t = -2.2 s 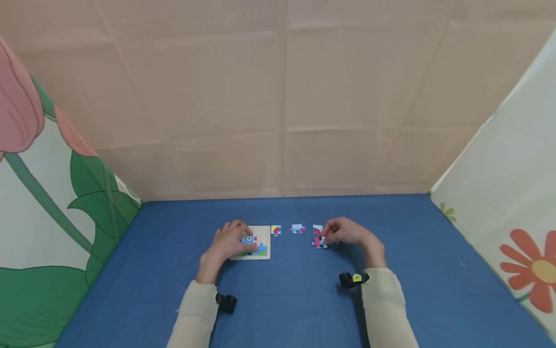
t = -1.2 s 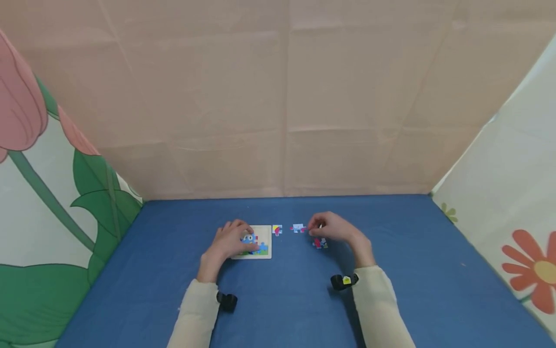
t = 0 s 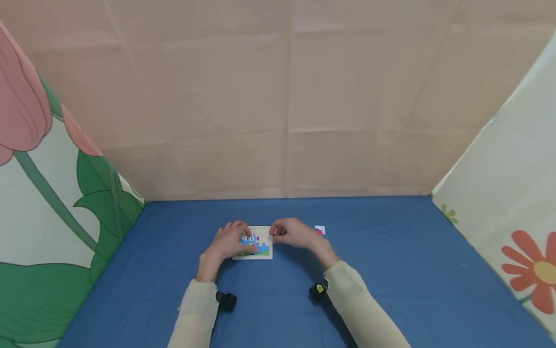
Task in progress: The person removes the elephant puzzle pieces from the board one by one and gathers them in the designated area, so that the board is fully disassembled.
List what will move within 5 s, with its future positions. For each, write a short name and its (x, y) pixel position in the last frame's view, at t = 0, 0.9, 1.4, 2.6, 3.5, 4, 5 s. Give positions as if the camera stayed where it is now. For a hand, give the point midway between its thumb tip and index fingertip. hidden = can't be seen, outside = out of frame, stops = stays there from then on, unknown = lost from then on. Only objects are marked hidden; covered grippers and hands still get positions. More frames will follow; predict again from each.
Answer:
blue puzzle piece with elephant eye and pink tab: (254, 239) (254, 239) (253, 239) (253, 237) (274, 234) (283, 237) (298, 241)

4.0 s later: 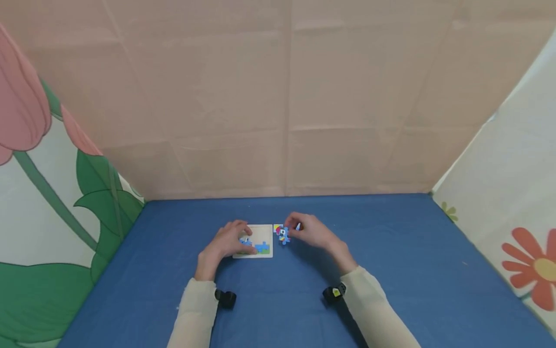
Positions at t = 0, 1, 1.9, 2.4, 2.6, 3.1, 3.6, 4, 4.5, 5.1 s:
blue puzzle piece with elephant eye and pink tab: (284, 236) (299, 240) (303, 243) stops
right hand: (296, 231) (311, 233) (315, 237) (315, 236) (311, 237) (294, 239) (280, 238) (270, 239) (264, 240) (259, 241)

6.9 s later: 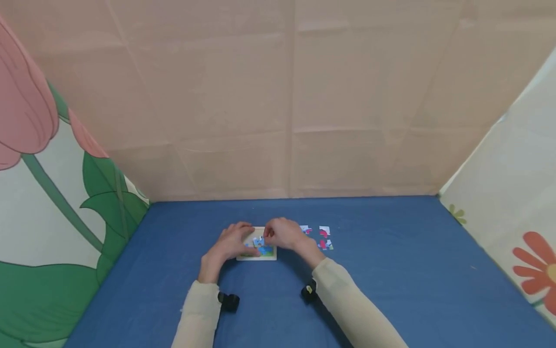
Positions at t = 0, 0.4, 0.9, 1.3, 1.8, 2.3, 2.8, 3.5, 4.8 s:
light blue puzzle piece with elephant trunk: (259, 242) (266, 241) (278, 242) (283, 246) stops
blue and green corner puzzle piece: (268, 251) (268, 251) (268, 251) (268, 251) (268, 251) (268, 251) (268, 251) (266, 249) (295, 248)
right hand: (275, 240) (283, 239) (294, 241) (301, 246) (298, 244) (284, 244) (278, 250) (278, 248) (306, 241)

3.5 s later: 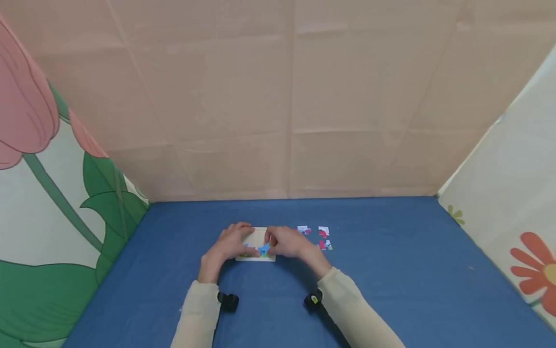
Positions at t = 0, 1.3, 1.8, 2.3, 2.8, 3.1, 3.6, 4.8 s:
blue and green corner puzzle piece: (265, 249) (295, 248) (303, 249) (314, 253) (325, 255) (330, 258) stops
right hand: (277, 248) (305, 242) (313, 242) (324, 247) (336, 249) (342, 252) (342, 255) (324, 247)

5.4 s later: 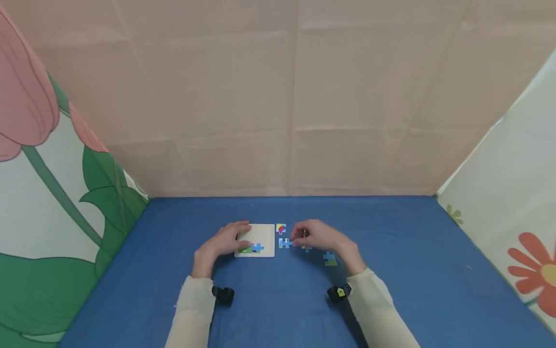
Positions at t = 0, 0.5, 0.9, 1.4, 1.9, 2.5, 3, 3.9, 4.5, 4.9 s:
blue and green puzzle piece with elephant legs: (256, 248) (256, 248) (256, 248) (256, 248) (255, 248) (253, 247) (261, 246) (277, 249) (286, 246) (292, 245)
right hand: (303, 243) (284, 243) (275, 244) (268, 248) (268, 249) (268, 244) (275, 243) (291, 246) (300, 245) (307, 243)

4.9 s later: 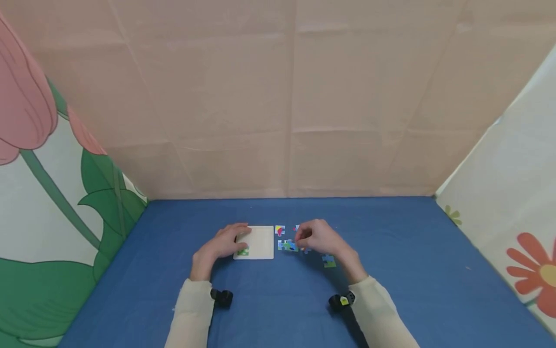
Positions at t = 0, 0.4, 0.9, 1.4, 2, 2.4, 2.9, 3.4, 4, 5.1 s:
blue and green puzzle piece with elephant legs: (291, 246) (296, 252) (303, 256) (307, 260) (307, 261) (307, 261) (307, 261) (307, 261) (307, 261) hidden
right hand: (306, 245) (311, 249) (318, 253) (321, 256) (318, 253) (313, 251) (306, 251) (295, 249) (280, 244) (259, 246)

